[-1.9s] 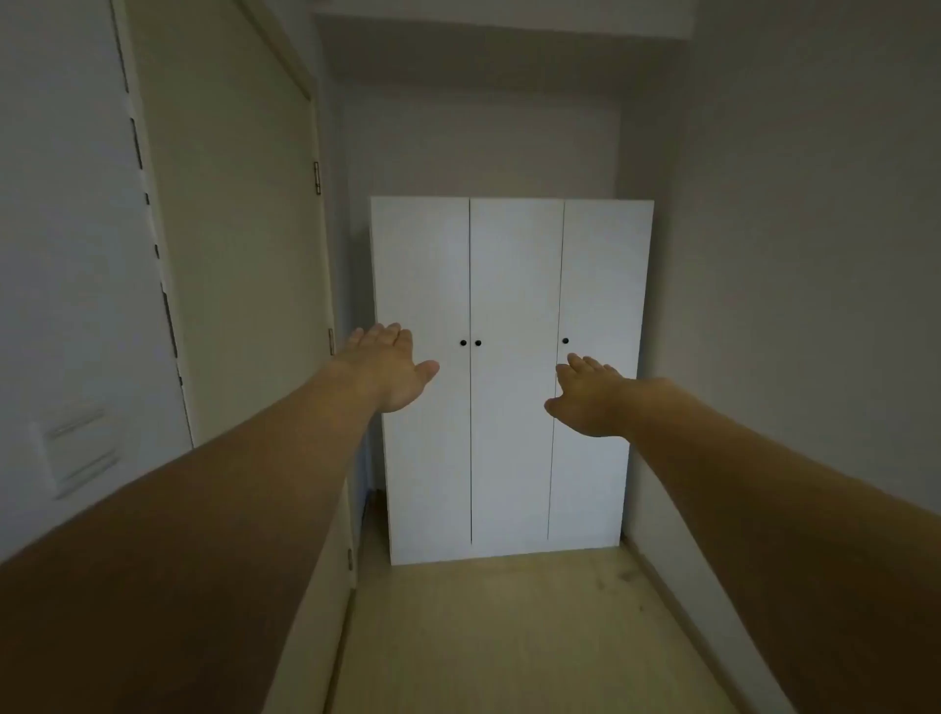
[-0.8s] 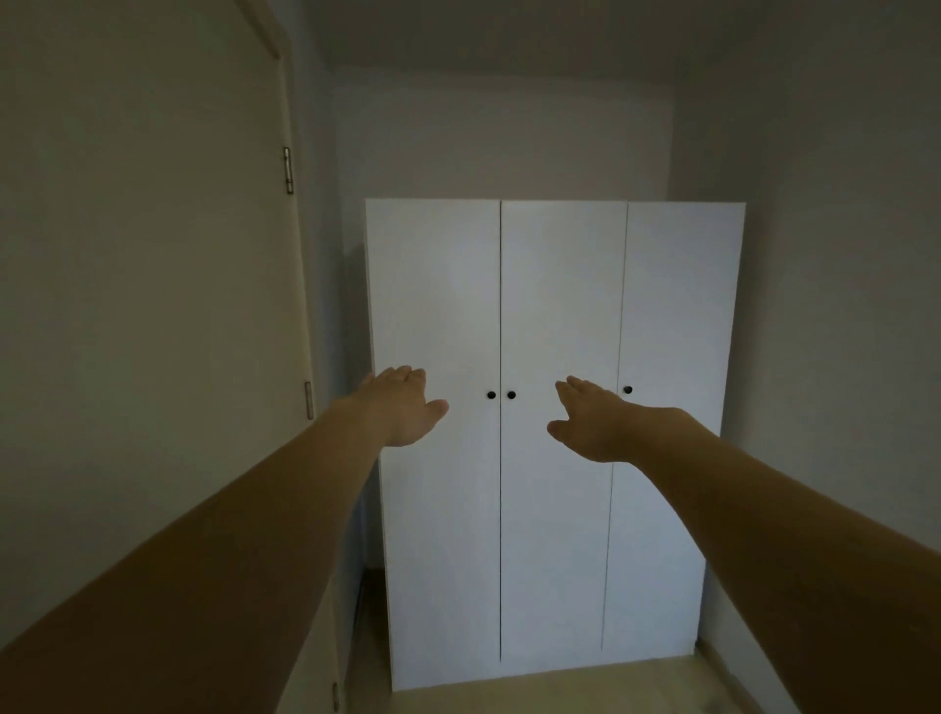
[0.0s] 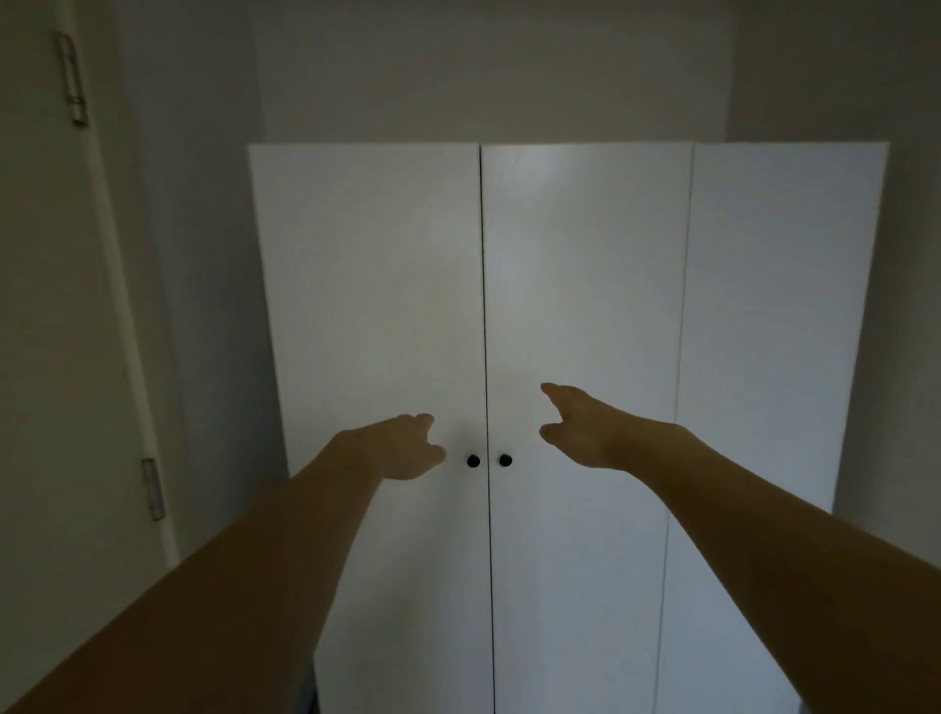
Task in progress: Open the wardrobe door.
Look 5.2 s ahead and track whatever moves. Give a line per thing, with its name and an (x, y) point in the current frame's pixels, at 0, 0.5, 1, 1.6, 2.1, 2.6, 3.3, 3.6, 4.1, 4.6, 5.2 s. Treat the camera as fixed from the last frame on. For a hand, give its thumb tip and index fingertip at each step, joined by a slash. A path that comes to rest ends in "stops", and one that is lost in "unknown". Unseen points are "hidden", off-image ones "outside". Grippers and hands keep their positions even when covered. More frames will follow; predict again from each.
white wardrobe door: (385, 442) (385, 442) (396, 381) (398, 407) (322, 457) (218, 463) (251, 423) (251, 423) (251, 423) (251, 423) hidden
white wardrobe door: (582, 456) (582, 456) (582, 456) (582, 456) (582, 456) (582, 456) (582, 456) (582, 456) (620, 384) (611, 415) (699, 421)
left hand: (443, 443)/(428, 409) (484, 455)/(478, 452) (470, 460)/(476, 462) (484, 479)/(460, 502) (358, 553)/(341, 558) (122, 610)/(111, 609) (366, 476)/(334, 453) (457, 439)/(440, 431) (490, 429)/(493, 441) (521, 462)/(515, 478) (759, 535)/(704, 513)
right hand: (544, 422)/(546, 378) (499, 389)/(500, 369) (487, 381)/(482, 385) (466, 390)/(469, 402) (352, 441)/(355, 460) (162, 486)/(132, 446) (457, 381)/(446, 339) (506, 363)/(485, 326) (489, 380)/(478, 360) (521, 400)/(506, 383) (770, 439)/(736, 407)

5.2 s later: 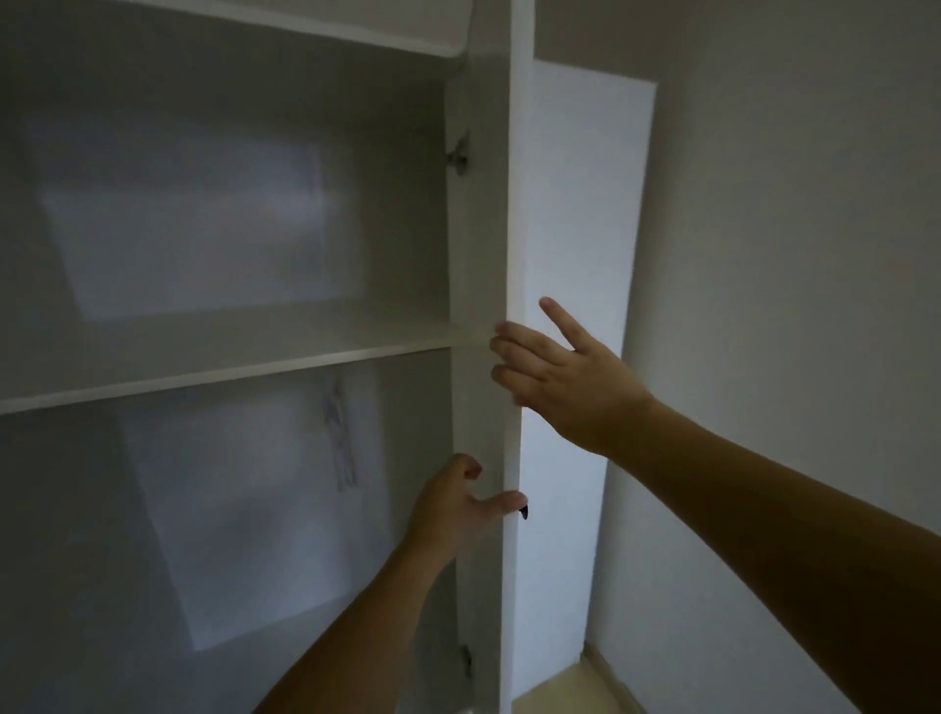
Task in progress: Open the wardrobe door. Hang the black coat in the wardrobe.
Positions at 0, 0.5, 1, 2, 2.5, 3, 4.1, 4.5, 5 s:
white wardrobe door: (493, 368) (553, 351) (553, 357) (556, 456) stops
left hand: (526, 489)/(485, 470) (649, 460)/(562, 393) (647, 462)/(571, 400) unknown
right hand: (532, 391)/(501, 360) (654, 376)/(628, 331) (669, 397)/(650, 339) unknown

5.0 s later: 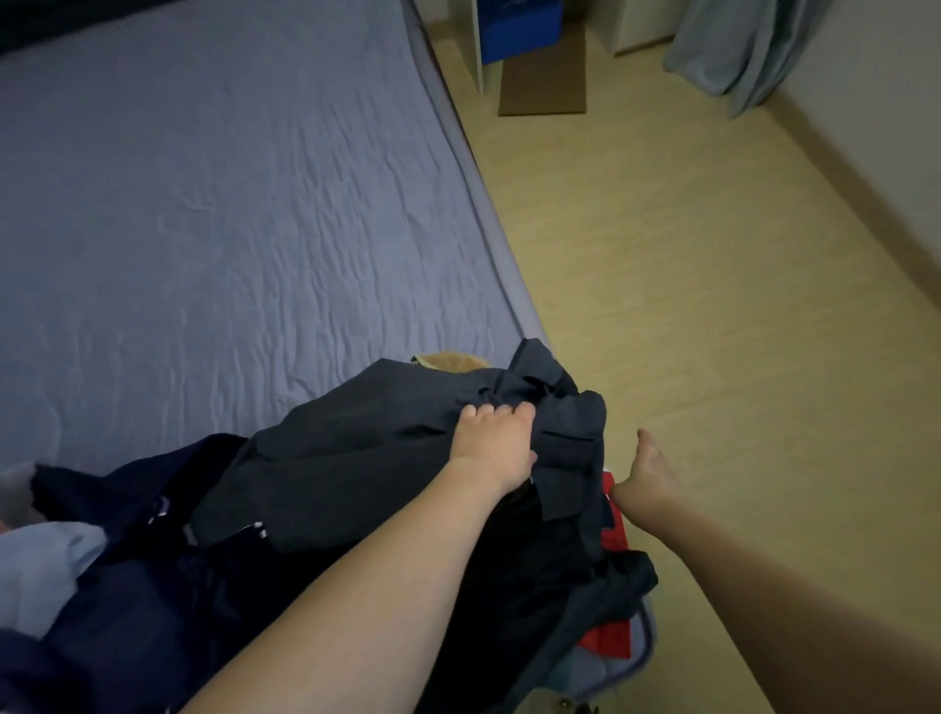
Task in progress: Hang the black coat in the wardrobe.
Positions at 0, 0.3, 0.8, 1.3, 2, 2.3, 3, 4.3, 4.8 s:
black coat: (463, 515) (448, 528) outside hidden hidden hidden hidden outside outside
left hand: (534, 444)/(527, 407) (448, 326)/(468, 324) unknown
right hand: (604, 488)/(640, 430) (510, 464)/(541, 417) outside unknown

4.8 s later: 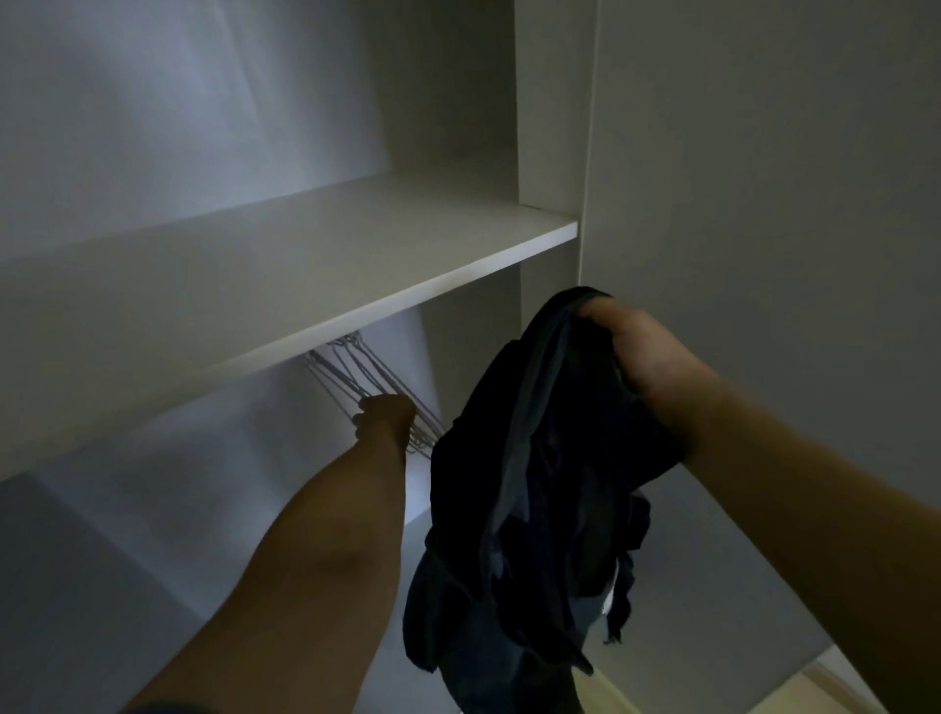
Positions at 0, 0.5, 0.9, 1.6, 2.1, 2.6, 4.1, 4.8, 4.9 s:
black coat: (529, 501) (544, 506) (548, 528) (497, 658) outside outside (639, 699) outside (667, 691)
white wire hanger: hidden (383, 383) (367, 381) (232, 648) hidden hidden (462, 668) (380, 558) (383, 579)
right hand: (569, 307)/(551, 343) (547, 328)/(528, 356) (538, 354)/(527, 390) (414, 420)/(418, 467) (344, 464)/(349, 466) (220, 476)/(245, 515) (391, 437)/(461, 476) (428, 396)/(519, 400) (419, 387)/(549, 414)

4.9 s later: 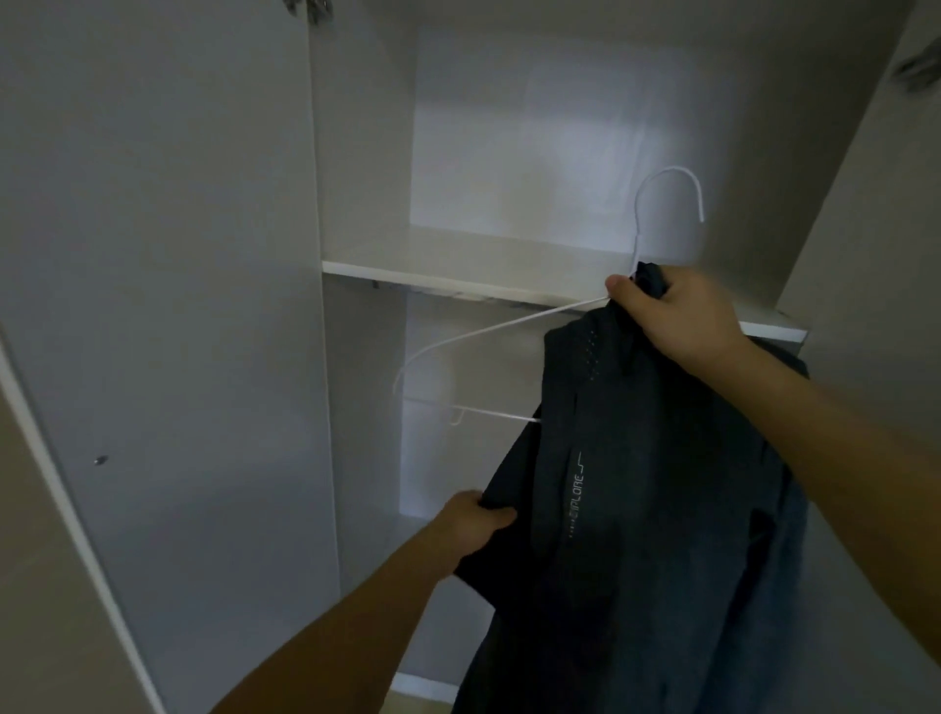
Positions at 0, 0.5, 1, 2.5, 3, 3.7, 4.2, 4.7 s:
black coat: (640, 515) (573, 471) (584, 443) (565, 466) (598, 484) (611, 515) (580, 523) (579, 513)
white wire hanger: (566, 331) (634, 296) (652, 273) (650, 242) (703, 252) (718, 299) (640, 347) (623, 335)
left hand: (519, 512)/(503, 503) (430, 299)/(427, 306) (548, 231)/(545, 245) (486, 451)/(465, 413) (566, 485)/(536, 440) (571, 368)/(562, 389) (562, 395)/(553, 368) (552, 391)/(558, 386)
right hand: (611, 275)/(650, 318) (664, 259)/(696, 312) (647, 247)/(647, 286) (597, 261)/(601, 265) (640, 284)/(642, 281) (667, 342)/(682, 320) (582, 425)/(571, 347) (566, 394)/(550, 368)

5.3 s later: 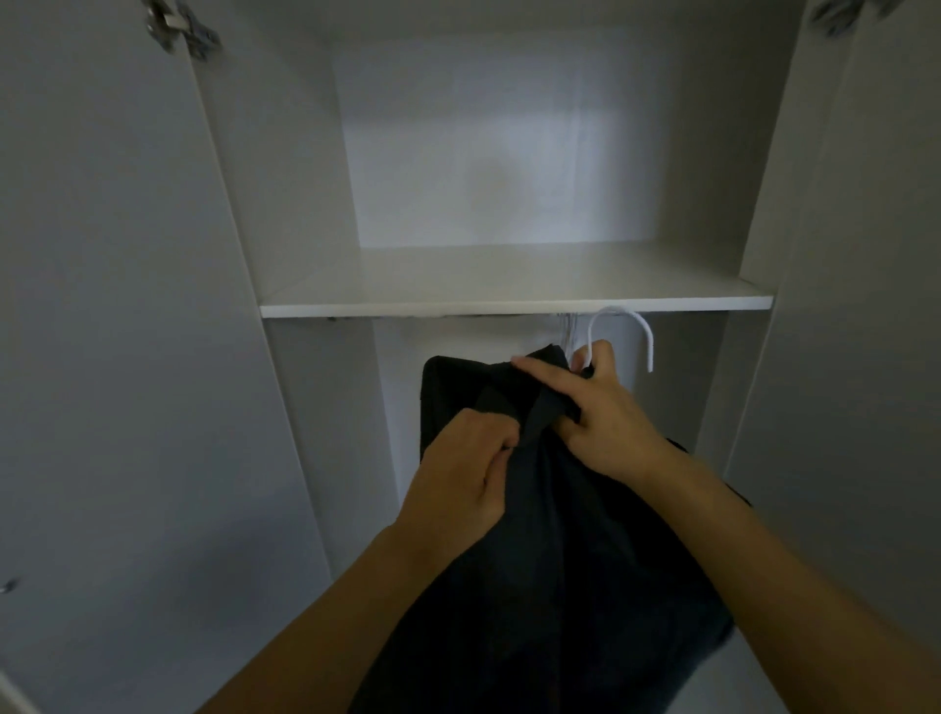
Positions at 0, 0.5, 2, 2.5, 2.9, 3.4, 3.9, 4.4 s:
black coat: (551, 537) (572, 580) (536, 581) (532, 579) (509, 539) (538, 520) (539, 554) (574, 555)
white wire hanger: (594, 346) (557, 370) (576, 389) (570, 392) (610, 367) (654, 331) (635, 351) (626, 345)
left hand: (503, 440)/(516, 442) (513, 466)/(529, 478) (507, 478)/(516, 490) (503, 475)/(509, 488) (493, 495)/(475, 450) (395, 480)/(407, 468) (475, 387)/(477, 388) (521, 385)/(524, 369)
right hand: (549, 407)/(511, 361) (538, 454)/(485, 408) (526, 468)/(494, 425) (522, 467)/(501, 448) (549, 414)/(535, 396) (580, 372)/(576, 344) (599, 371)/(552, 385) (568, 416)/(565, 416)

